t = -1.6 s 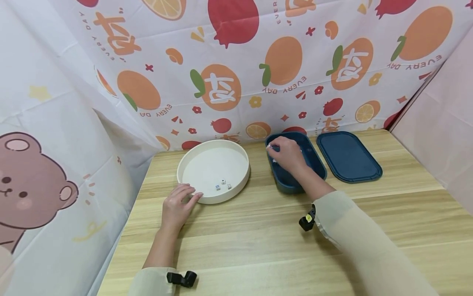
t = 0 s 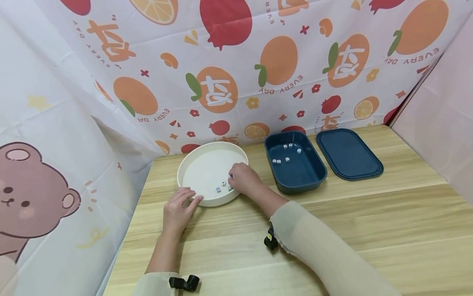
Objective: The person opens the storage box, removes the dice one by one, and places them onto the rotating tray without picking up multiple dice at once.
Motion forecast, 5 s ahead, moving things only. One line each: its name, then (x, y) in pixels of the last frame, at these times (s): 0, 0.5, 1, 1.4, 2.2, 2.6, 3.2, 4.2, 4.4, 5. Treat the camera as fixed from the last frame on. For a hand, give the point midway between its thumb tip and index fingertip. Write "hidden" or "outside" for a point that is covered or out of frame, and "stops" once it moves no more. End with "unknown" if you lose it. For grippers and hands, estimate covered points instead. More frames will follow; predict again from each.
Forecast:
right hand: (219, 179) (220, 182) (220, 181) (220, 181) (220, 170) (238, 151) (266, 149) (273, 162) (274, 164) (276, 165)

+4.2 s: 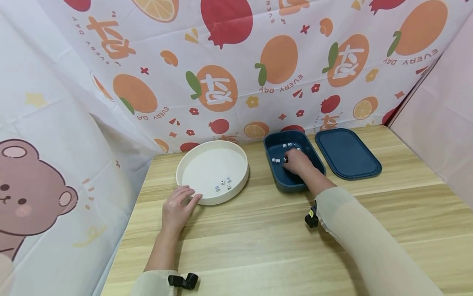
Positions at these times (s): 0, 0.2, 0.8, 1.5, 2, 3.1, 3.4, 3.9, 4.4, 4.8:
small white die: (286, 159) (286, 160) (286, 162) (286, 163) hidden hidden hidden hidden (264, 149) (232, 169)
right hand: (272, 162) (273, 164) (275, 164) (276, 164) (276, 165) (275, 164) (276, 164) (274, 161) (250, 152) (217, 169)

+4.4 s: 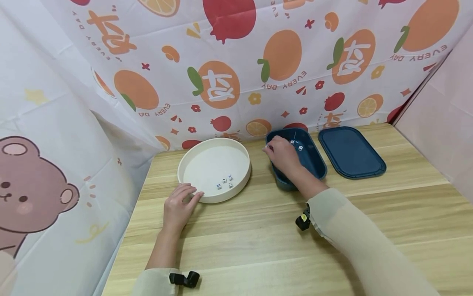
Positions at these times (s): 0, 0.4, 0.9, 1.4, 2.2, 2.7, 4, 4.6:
small white die: (266, 147) (233, 166) (224, 177) (224, 179) (225, 186) stops
right hand: (252, 150) (219, 167) (210, 178) (211, 179) (213, 177) (236, 153) (268, 158) (268, 158)

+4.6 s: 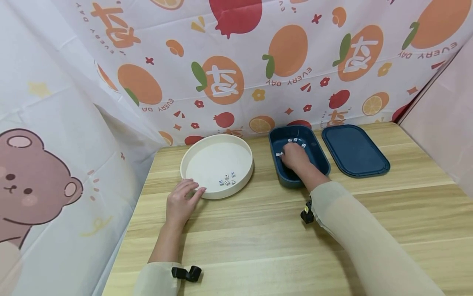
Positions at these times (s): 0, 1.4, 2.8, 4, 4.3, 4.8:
small white die: (282, 154) (235, 170) (234, 172) (233, 182) stops
right hand: (271, 155) (220, 172) (221, 174) (263, 127) (265, 147) (266, 155)

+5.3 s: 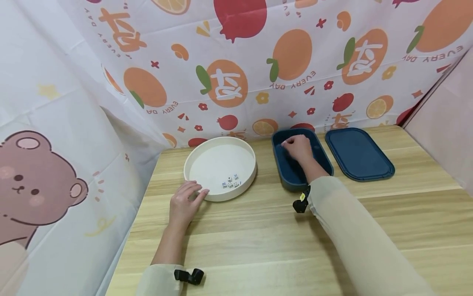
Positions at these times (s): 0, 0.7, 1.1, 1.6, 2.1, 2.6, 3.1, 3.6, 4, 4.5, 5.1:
small white die: (283, 144) (246, 144) (218, 171) (219, 175) stops
small white die: (293, 143) (293, 143) (293, 143) (293, 143) (293, 143) hidden hidden hidden hidden (284, 159) (283, 161)
small white die: (307, 148) (307, 148) (307, 148) (307, 148) (307, 148) hidden hidden hidden hidden hidden (295, 163)
right hand: (271, 144) (234, 139) (206, 169) (209, 180) (220, 157) (269, 135) (277, 148) (275, 150) (275, 151) (274, 160) (282, 165)

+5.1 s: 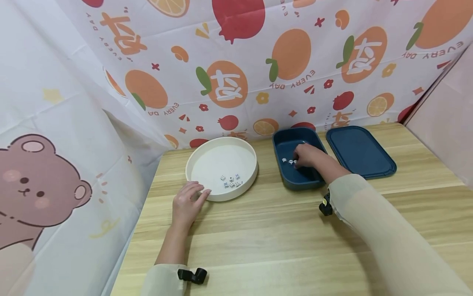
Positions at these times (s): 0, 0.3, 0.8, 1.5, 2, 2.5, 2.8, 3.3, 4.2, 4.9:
small white die: (296, 162) (296, 162) (284, 145) (239, 168) (235, 176) (235, 179) stops
right hand: (283, 164) (284, 163) (271, 146) (224, 170) (221, 178) (224, 170) (240, 152) (278, 156) (281, 163) (277, 155)

